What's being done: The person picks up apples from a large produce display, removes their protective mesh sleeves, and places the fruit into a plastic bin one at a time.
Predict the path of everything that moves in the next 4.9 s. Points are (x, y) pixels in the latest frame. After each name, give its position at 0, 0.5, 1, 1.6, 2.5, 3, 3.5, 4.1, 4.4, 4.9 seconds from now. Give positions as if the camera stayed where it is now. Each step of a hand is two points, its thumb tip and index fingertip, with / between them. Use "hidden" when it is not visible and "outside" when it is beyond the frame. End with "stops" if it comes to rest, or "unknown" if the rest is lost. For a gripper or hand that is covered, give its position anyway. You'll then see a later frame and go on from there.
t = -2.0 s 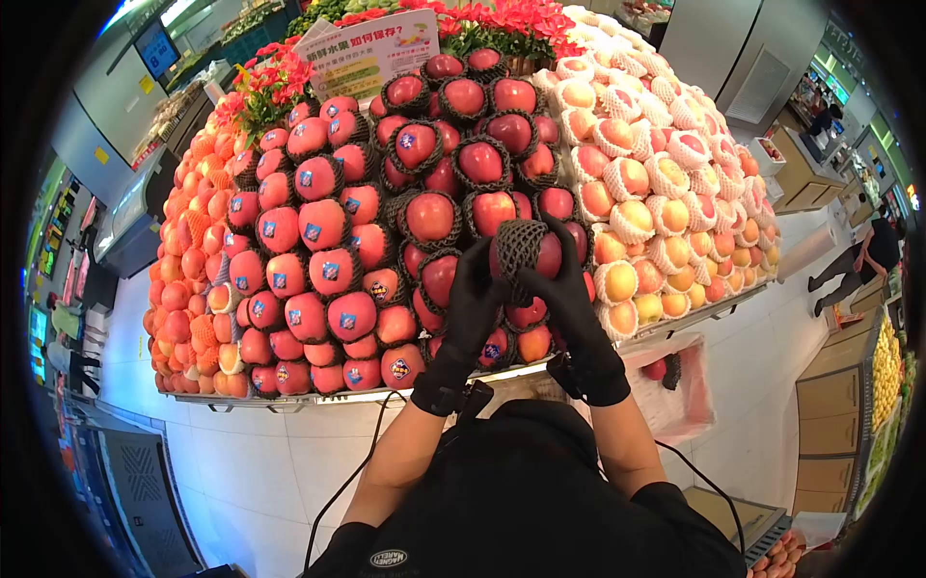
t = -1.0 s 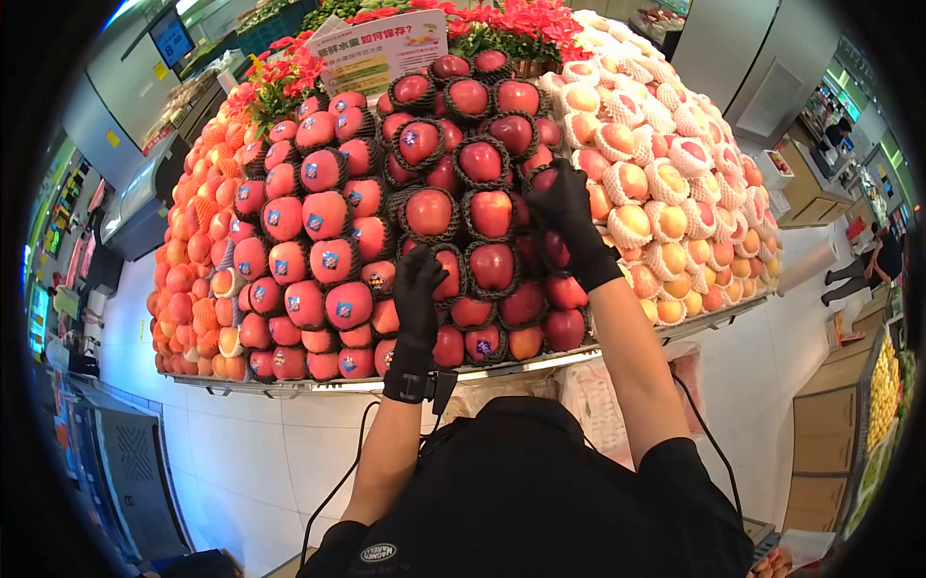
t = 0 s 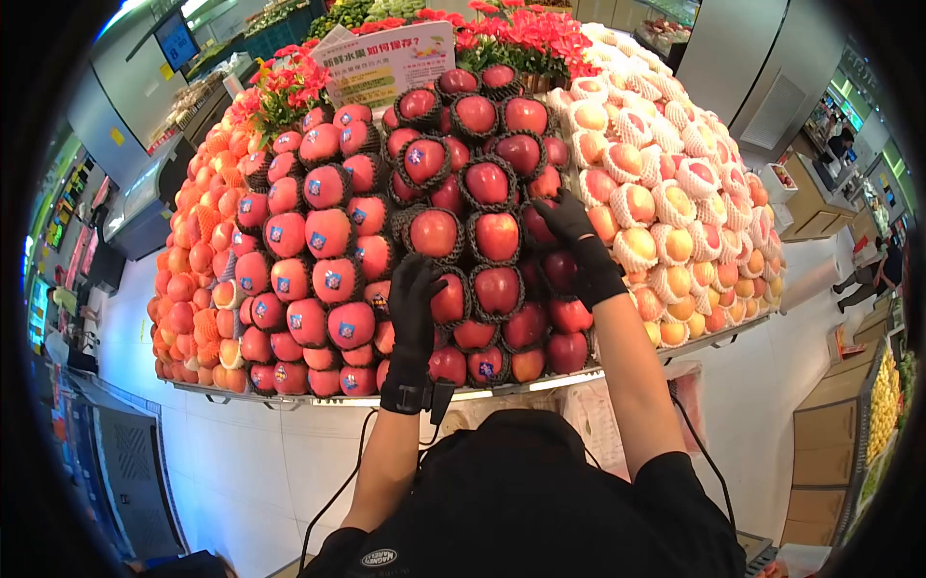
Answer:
left hand: (422, 271)/(419, 253) (389, 270)/(399, 295) (383, 280)/(392, 305) (380, 300)/(397, 321) (486, 322)/(487, 353) (520, 335)/(523, 359) (534, 341)/(539, 366) (556, 346)/(557, 360) (553, 347)/(556, 367) (534, 340)/(540, 362)
right hand: (534, 202)/(557, 189) (580, 227)/(578, 237) (587, 310)/(583, 324) (588, 387)/(581, 389) (627, 440)/(627, 447) (644, 440)/(639, 447) (649, 428)/(645, 428) (664, 399)/(668, 398) (658, 400)/(655, 405) (673, 410)/(675, 409)

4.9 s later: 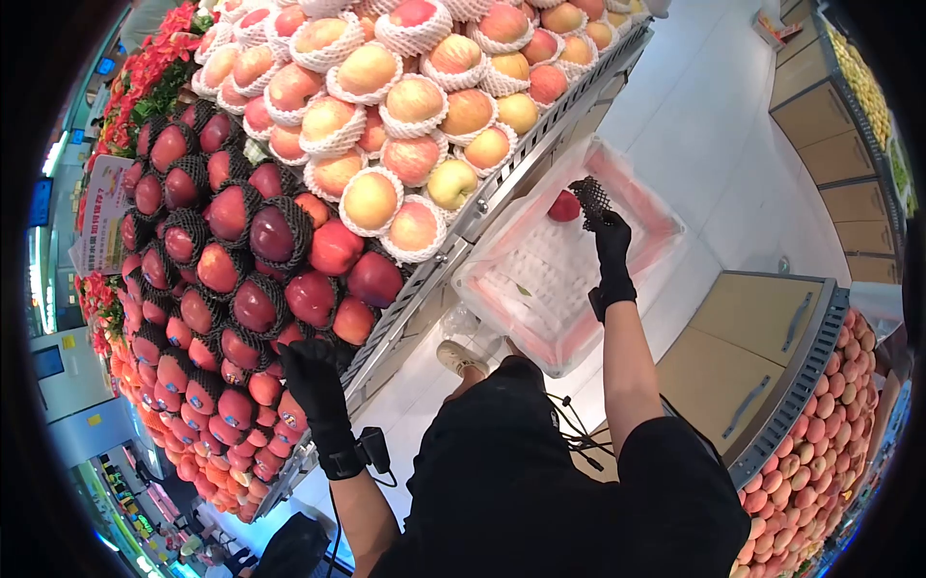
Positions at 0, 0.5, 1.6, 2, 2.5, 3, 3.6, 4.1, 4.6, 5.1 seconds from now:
black foam mesh sleeve: (590, 198) (455, 243) (311, 373) (330, 367) (349, 355) (368, 350) (370, 346) (365, 345) (355, 350) (326, 360)
dark red apple: (563, 207) (563, 207) (563, 207) (563, 207) (563, 207) (563, 207) (560, 212) (559, 235) (561, 242) (546, 236)
left hand: (280, 346)/(303, 358) (314, 344)/(302, 320) (300, 386)/(292, 365) (319, 380)/(309, 361) (341, 374)/(328, 355) (361, 372)/(344, 350) (365, 367)/(351, 348) (361, 366)/(347, 347) (351, 372)/(336, 356) (318, 379)/(305, 363)
right hand: (593, 218)/(597, 213) (493, 270)/(470, 244) (322, 369)/(304, 352) (346, 359)/(317, 348) (450, 275)/(448, 268) (566, 247)/(575, 219) (560, 224)/(563, 195) (554, 256)/(560, 217) (548, 255)/(565, 229) (541, 246)/(553, 216)

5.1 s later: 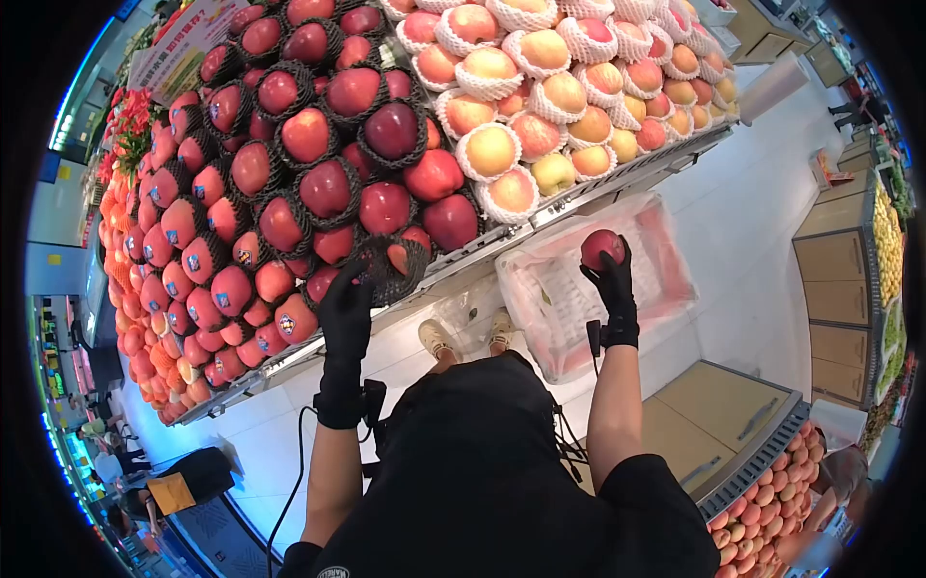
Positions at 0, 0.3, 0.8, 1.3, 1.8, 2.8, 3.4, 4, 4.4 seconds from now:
black foam mesh sleeve: (388, 269) (350, 265) (282, 276) (243, 290) (234, 289) (191, 281) (157, 268) (153, 265) (160, 258)
dark red apple: (603, 251) (597, 231) (500, 174) (289, 210) (224, 214) (210, 234) (182, 281) stops
left hand: (371, 284)/(363, 262) (334, 282)/(328, 262) (270, 295)/(264, 278) (237, 308)/(230, 292) (228, 309)/(223, 295) (192, 310)/(188, 291) (200, 319)/(169, 274) (199, 321)/(167, 279) (205, 317)/(176, 276)
right hand: (602, 255)/(615, 238) (591, 242)/(610, 213) (484, 187)/(527, 151) (278, 250)/(296, 170) (228, 249)/(213, 181) (202, 269)/(213, 196) (183, 318)/(173, 242) (188, 333)/(171, 254) (186, 331)/(174, 255)

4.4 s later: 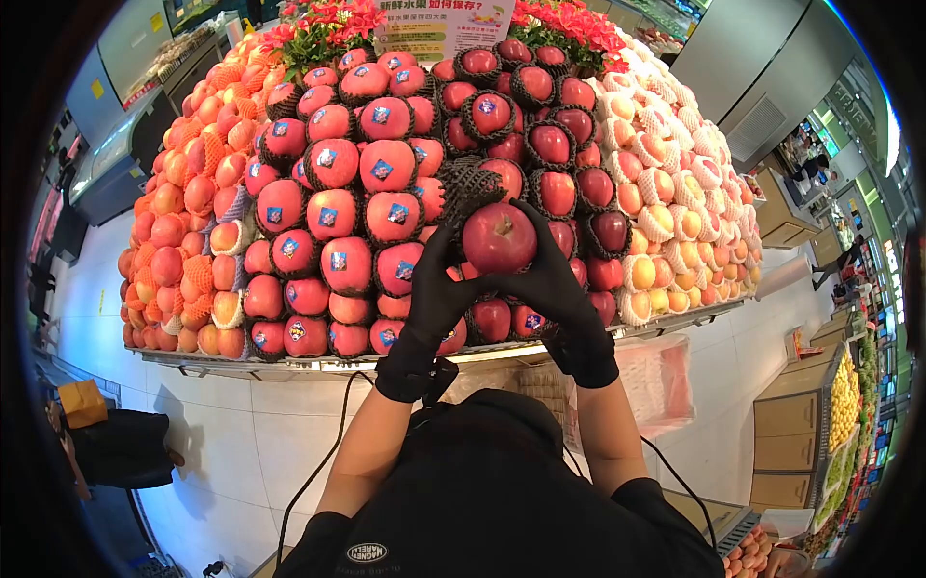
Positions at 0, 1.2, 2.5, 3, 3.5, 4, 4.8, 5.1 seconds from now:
black foam mesh sleeve: (470, 189) (465, 189) (467, 182) (485, 199) (481, 230) (476, 261) (489, 226) (496, 220)
dark red apple: (499, 238) (493, 235) (496, 239) (497, 257) (488, 250) (519, 253) (525, 271) (514, 261)
left hand: (499, 281)/(471, 220) (473, 256)/(470, 224) (481, 270)/(460, 219) (466, 255)/(471, 239) (443, 236)/(470, 241) (470, 240)/(482, 257) (473, 251)/(471, 214) (475, 268)/(494, 225)
right hand: (486, 280)/(513, 205) (525, 233)/(511, 222) (502, 278)/(527, 207) (528, 260)/(528, 224) (520, 241)/(515, 236) (535, 245)/(523, 232) (539, 267)/(538, 233) (532, 251)/(512, 246)

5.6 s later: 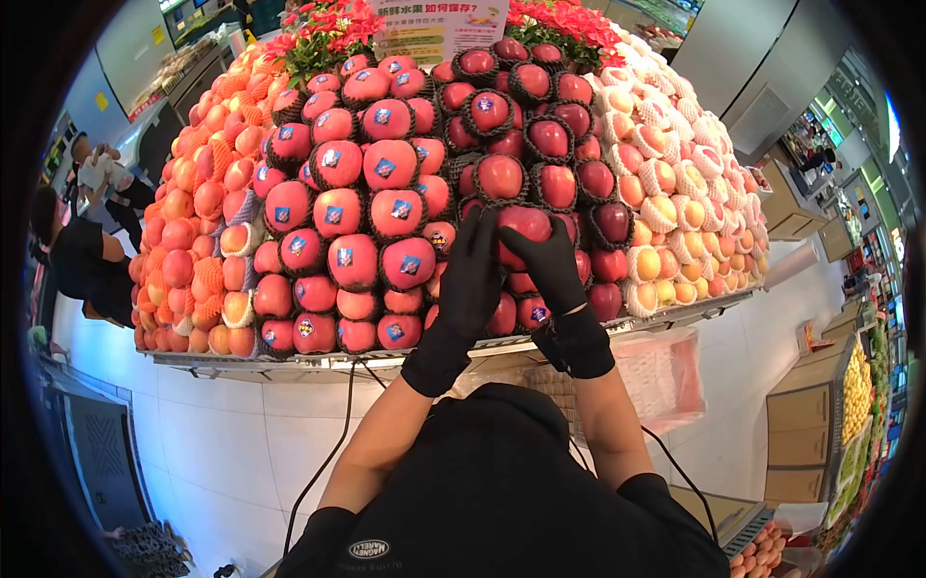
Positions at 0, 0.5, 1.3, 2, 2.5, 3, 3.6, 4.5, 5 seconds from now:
black foam mesh sleeve: (518, 217) (518, 221) (488, 227) (482, 238) (482, 238) (490, 251) (544, 222) (533, 225) (522, 242)
dark red apple: (524, 237) (529, 228) (488, 231) (479, 240) (479, 241) (492, 255) (537, 220) (533, 220) (523, 248)
left hand: (491, 264)/(493, 213) (493, 265)/(474, 219) (471, 240)/(477, 216) (463, 250)/(460, 215) (462, 245)/(457, 216) (494, 257)/(490, 224) (456, 231)/(463, 207) (523, 260)/(496, 193) (493, 236)/(483, 199)
right hand: (505, 232)/(537, 214) (505, 248)/(559, 198) (528, 235)/(530, 229) (547, 219)/(549, 197) (514, 254)/(519, 223) (480, 313)/(493, 207) (524, 242)/(543, 191) (496, 258)/(545, 201) (487, 284)/(516, 216)

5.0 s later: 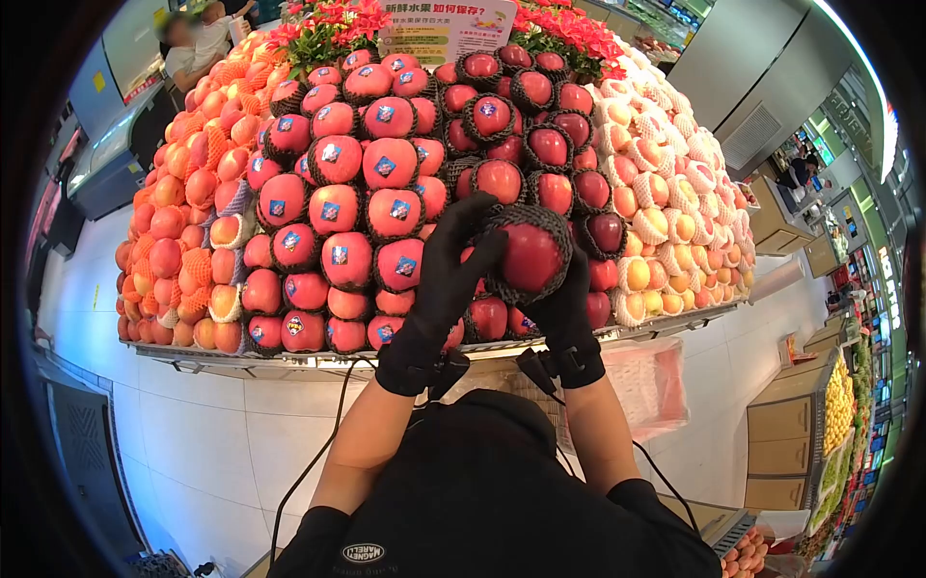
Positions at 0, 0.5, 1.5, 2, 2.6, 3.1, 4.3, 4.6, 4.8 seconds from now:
black foam mesh sleeve: (528, 250) (525, 266) (489, 235) (486, 241) (491, 229) (501, 249) (591, 225) (586, 148) (564, 100)
dark red apple: (528, 256) (523, 272) (484, 236) (486, 244) (493, 238) (503, 254) (599, 225) (591, 147) (569, 99)
left hand: (500, 242)/(491, 204) (507, 236)/(504, 220) (457, 229)/(480, 212) (488, 252)/(477, 217) (508, 264)/(473, 202) (476, 245)/(487, 222) (505, 263)/(501, 218) stops
right hand: (491, 289)/(523, 224) (557, 244)/(516, 234) (512, 253)/(538, 206) (520, 244)/(524, 207) (517, 257)/(529, 209) (479, 285)/(507, 212) (577, 232)/(606, 204) (567, 156)/(595, 129) (547, 108)/(578, 80)

